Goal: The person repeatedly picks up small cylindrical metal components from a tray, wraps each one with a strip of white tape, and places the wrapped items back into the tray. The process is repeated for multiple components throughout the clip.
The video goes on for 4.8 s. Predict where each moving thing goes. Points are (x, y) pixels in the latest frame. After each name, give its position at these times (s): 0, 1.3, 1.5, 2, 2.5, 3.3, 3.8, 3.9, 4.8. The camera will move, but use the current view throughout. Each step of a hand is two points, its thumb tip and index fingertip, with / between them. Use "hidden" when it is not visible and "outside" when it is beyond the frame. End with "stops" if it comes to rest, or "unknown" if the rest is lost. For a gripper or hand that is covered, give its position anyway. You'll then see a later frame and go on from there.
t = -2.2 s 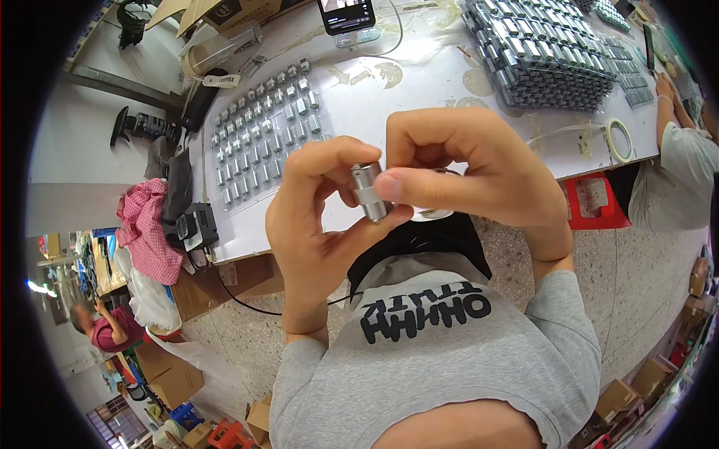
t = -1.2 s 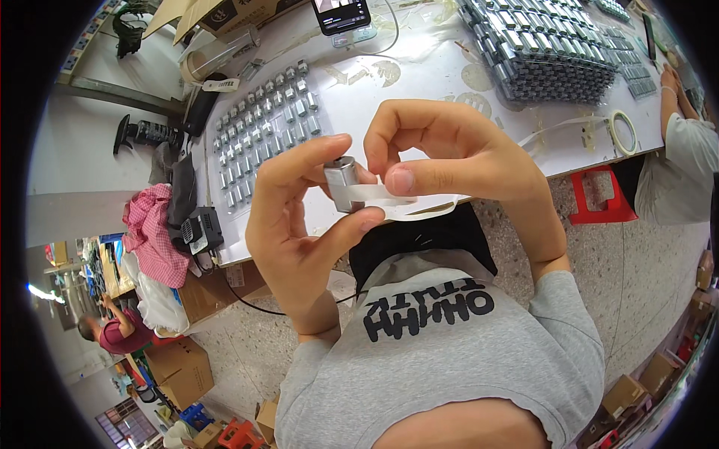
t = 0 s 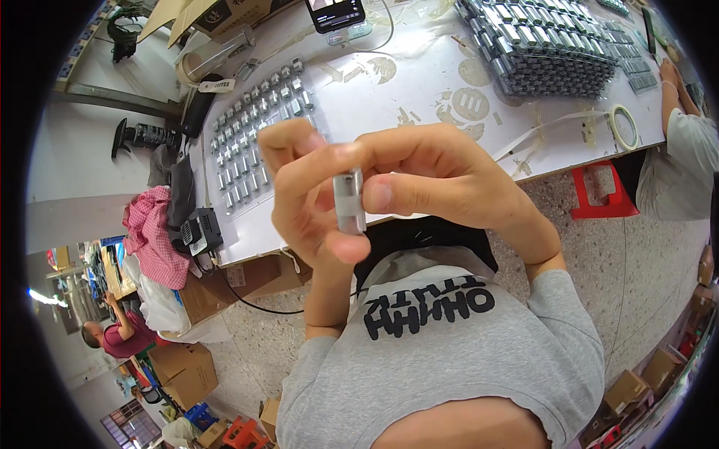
small silver cylindrical motor: (349, 202) (355, 186) (361, 184) (388, 163) (381, 171) (374, 157) (361, 164) (358, 167) (353, 188)
strip of white tape: (370, 200) (375, 183) (379, 180) (432, 198) (410, 166) (385, 160) (392, 171) (395, 177) (395, 190)
left hand: (356, 252)/(317, 128) (385, 228)/(324, 141) (363, 236)/(319, 127) (402, 192)/(374, 123) (403, 198)/(356, 139) (372, 199)/(339, 119) (380, 189)/(340, 127) (381, 193)/(329, 132) (355, 236)/(311, 142)
right hand: (363, 191)/(353, 200) (380, 184)/(387, 188) (379, 183)/(379, 185) (381, 165)/(402, 171) (415, 165)/(424, 178) (396, 168)/(410, 171) (407, 177)/(405, 170) (417, 184)/(414, 176) (401, 197)/(411, 189)

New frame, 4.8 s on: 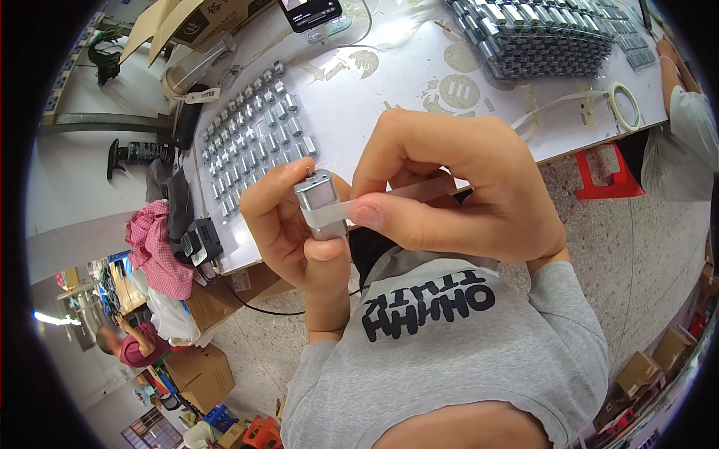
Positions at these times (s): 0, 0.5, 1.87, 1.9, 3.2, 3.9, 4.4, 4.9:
small silver cylindrical motor: (321, 205) (336, 177) (345, 166) (343, 169) (259, 149) (250, 142) (250, 129) hidden
strip of white tape: (359, 208) (407, 171) (399, 166) (395, 168) (409, 184) (400, 175) (392, 182) (406, 189)
left hand: (318, 263)/(280, 158) (306, 216)/(301, 130) (361, 180)/(349, 145) (359, 177)/(347, 146) (259, 148)/(263, 132) (250, 148)/(247, 139) (258, 129)/(256, 117) (254, 127)/(252, 118)
right hand: (365, 216)/(377, 204) (367, 189)/(387, 187) (379, 188)/(373, 167) (377, 186)/(371, 167) (408, 185)/(389, 179) (403, 185)/(392, 116) (397, 194)/(381, 135) (399, 195)/(385, 180)

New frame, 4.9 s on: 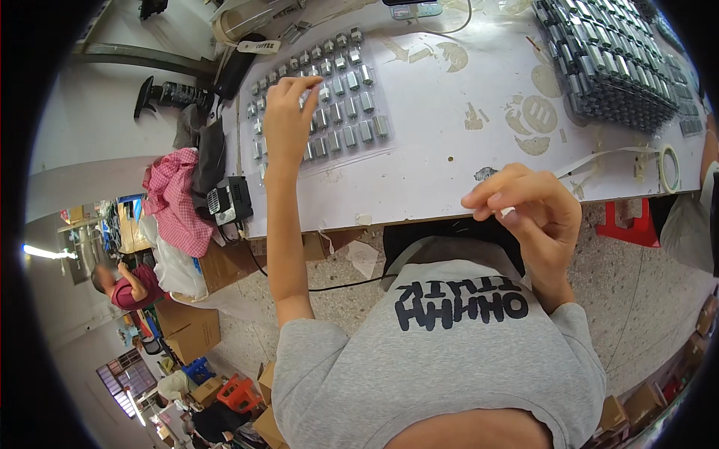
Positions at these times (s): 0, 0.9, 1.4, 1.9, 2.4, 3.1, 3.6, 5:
small silver cylindrical motor: (338, 86) (383, 125) (435, 171) (441, 178) (432, 173) (438, 189) (447, 201) (470, 206)
strip of white tape: (508, 210) (448, 188) (444, 187) (446, 188) (430, 180) (460, 197) (453, 201) (473, 205)
left hand: (319, 91)/(318, 81) (377, 134)/(375, 113) (432, 201)/(413, 144) (432, 197)/(422, 152) (425, 185)/(418, 150) (457, 216)/(420, 141) (458, 251)/(436, 151) (458, 246)/(454, 139)
right hand: (497, 212)/(492, 196) (458, 198)/(452, 196) (460, 200)/(459, 193) (457, 197)/(463, 193) (445, 189)/(460, 188) (478, 209)/(481, 208) (471, 199)/(469, 198) (487, 206)/(492, 219)

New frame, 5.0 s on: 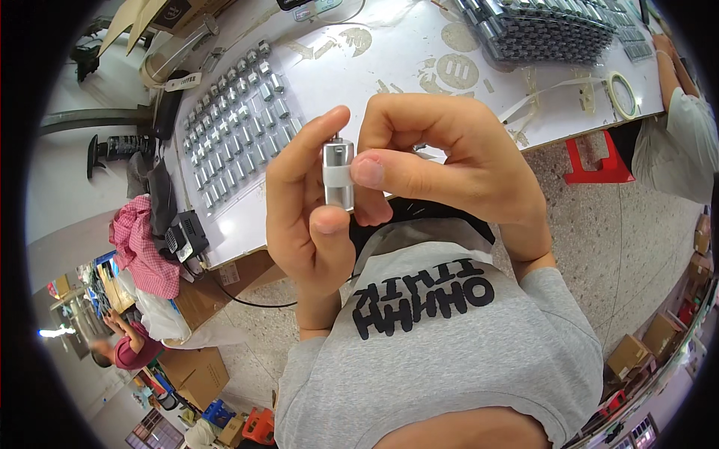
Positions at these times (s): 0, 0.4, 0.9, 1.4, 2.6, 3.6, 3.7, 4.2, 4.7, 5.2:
small silver cylindrical motor: (338, 176) (359, 163) (339, 173) (358, 168) (353, 178) (351, 182) (358, 167) (358, 149) (365, 150) (420, 173)
strip of white tape: (349, 175) (421, 146) (363, 170) (426, 153) (386, 174) (424, 167) (432, 154) (419, 149) (553, 132) (531, 121)
left hand: (321, 222)/(323, 115) (390, 179)/(339, 102) (374, 194)/(310, 126) (320, 196)/(356, 112) (389, 221)/(313, 144) (298, 221)/(335, 116) (317, 208)/(341, 111) (357, 174)/(349, 112) (350, 159)/(353, 119) (415, 184)/(418, 170)
right hand: (360, 171)/(383, 185) (357, 160)/(379, 169) (390, 167)/(393, 173) (362, 168)/(375, 173) (410, 171)/(425, 179) (382, 188)/(403, 185) (383, 179)/(401, 174) (391, 163)/(397, 163) (400, 173)/(415, 167) (438, 194)/(445, 189)

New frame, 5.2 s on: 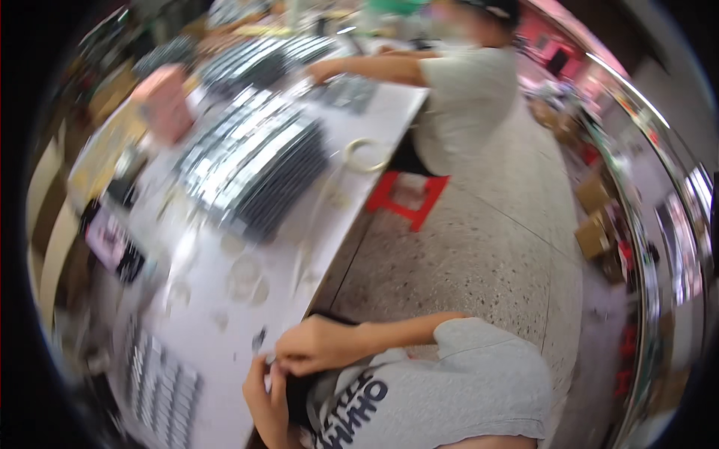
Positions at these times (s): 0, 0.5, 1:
strip of white tape: (301, 269) (280, 335) (275, 328)
left hand: (275, 367)/(272, 357) (286, 366)/(294, 369) (279, 371)/(292, 361)
right hand: (288, 364)/(290, 358) (294, 366)/(292, 366) (282, 396)/(278, 394)

